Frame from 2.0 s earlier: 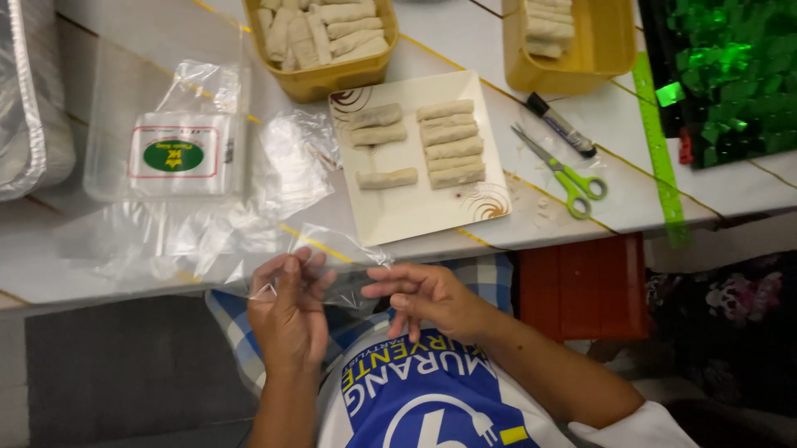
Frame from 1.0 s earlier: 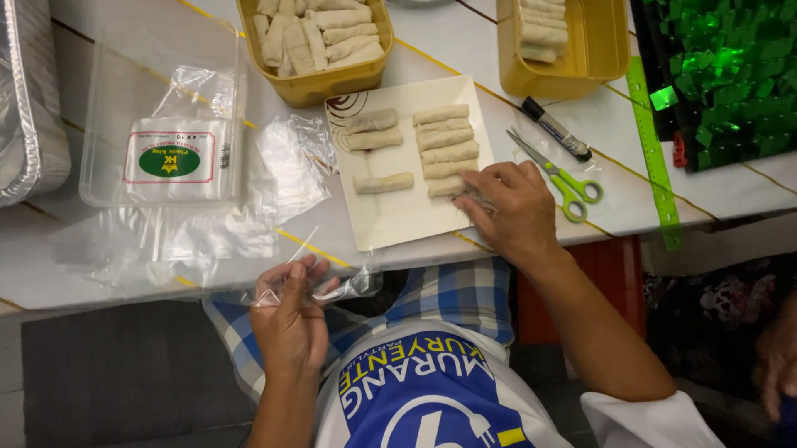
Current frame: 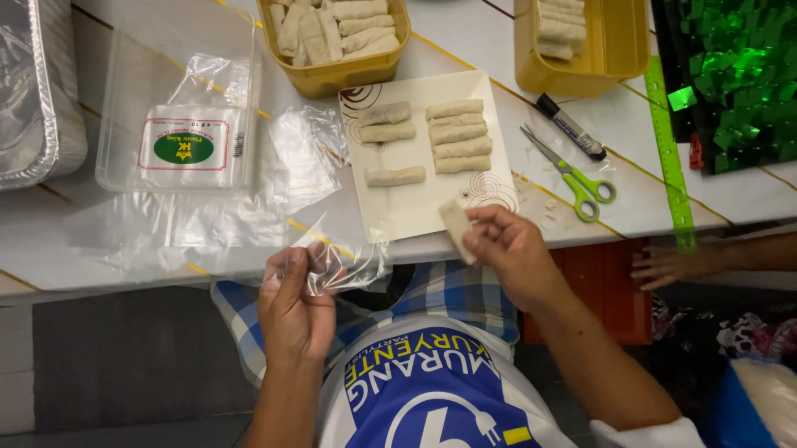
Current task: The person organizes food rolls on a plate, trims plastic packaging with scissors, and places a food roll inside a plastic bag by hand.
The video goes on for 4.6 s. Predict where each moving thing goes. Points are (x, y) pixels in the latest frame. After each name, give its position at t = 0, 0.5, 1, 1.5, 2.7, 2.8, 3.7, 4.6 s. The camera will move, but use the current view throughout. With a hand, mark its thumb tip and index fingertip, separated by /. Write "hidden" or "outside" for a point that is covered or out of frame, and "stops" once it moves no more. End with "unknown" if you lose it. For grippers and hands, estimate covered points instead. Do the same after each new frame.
clear plastic bag: (330, 255) (325, 264) (317, 262) (320, 271) (332, 251) (333, 250) (328, 266) (331, 263)
pale spring roll: (460, 231) (415, 284) (399, 282) (403, 293) (406, 285) (407, 286) (401, 280) (407, 277)
left hand: (295, 255)/(295, 258) (300, 260)/(298, 261) (304, 266)/(306, 267) (298, 270)/(294, 271) (331, 247)/(321, 237) (337, 258)/(327, 245) (374, 287)/(366, 273) (382, 287)/(370, 268)
right hand: (465, 236)/(464, 216) (418, 289)/(414, 272) (405, 285)/(396, 268) (406, 299)/(400, 281) (412, 290)/(399, 243) (411, 289)/(398, 246) (405, 288)/(402, 247) (413, 278)/(401, 255)

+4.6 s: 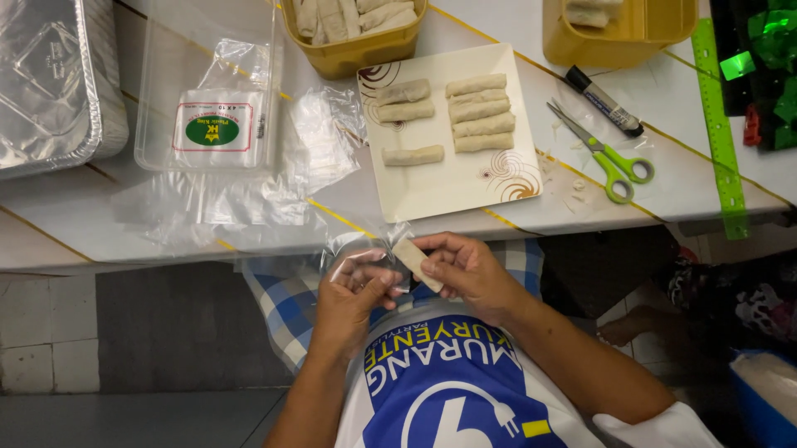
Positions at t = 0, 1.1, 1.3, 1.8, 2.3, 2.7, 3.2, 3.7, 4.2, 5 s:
clear plastic bag: (342, 249) (343, 259) (342, 261) (337, 265) (335, 266) (331, 269) (349, 244) (384, 206) stops
pale spring roll: (418, 264) (417, 268) (411, 264) (407, 263) (404, 267) (398, 270) (408, 256) (431, 235) (423, 238) (416, 249)
left hand: (392, 273)/(382, 254) (390, 293)/(379, 264) (394, 290)/(381, 259) (398, 289)/(384, 258) (398, 294)/(386, 261) (395, 301)/(383, 265) (407, 290)/(391, 253) (390, 287)/(380, 275) (419, 275)/(413, 264) (402, 264)/(388, 251)
right hand: (423, 265)/(413, 242) (421, 272)/(419, 233) (415, 270)/(413, 238) (419, 269)/(410, 251) (413, 281)/(405, 262) (404, 281)/(401, 263) (412, 272)/(412, 249) (432, 249)/(439, 233) (426, 251)/(429, 233) (419, 261)/(420, 245)

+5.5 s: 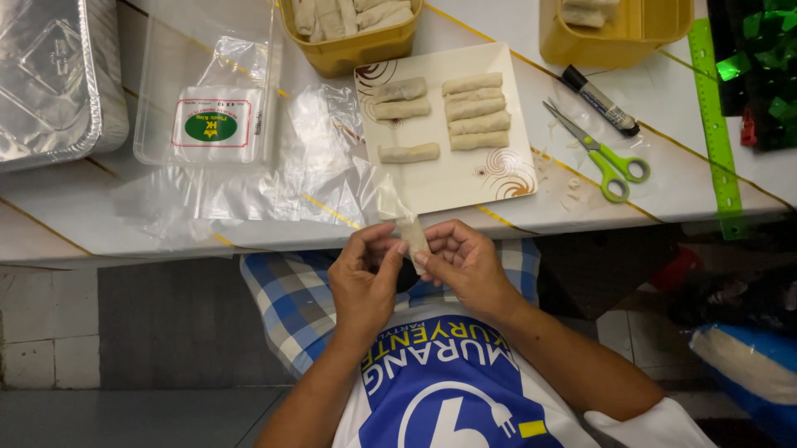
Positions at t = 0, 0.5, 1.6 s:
clear plastic bag: (386, 205) (394, 206) (391, 226)
left hand: (406, 244)/(392, 224) (412, 254)/(397, 225) (415, 257)/(408, 230)

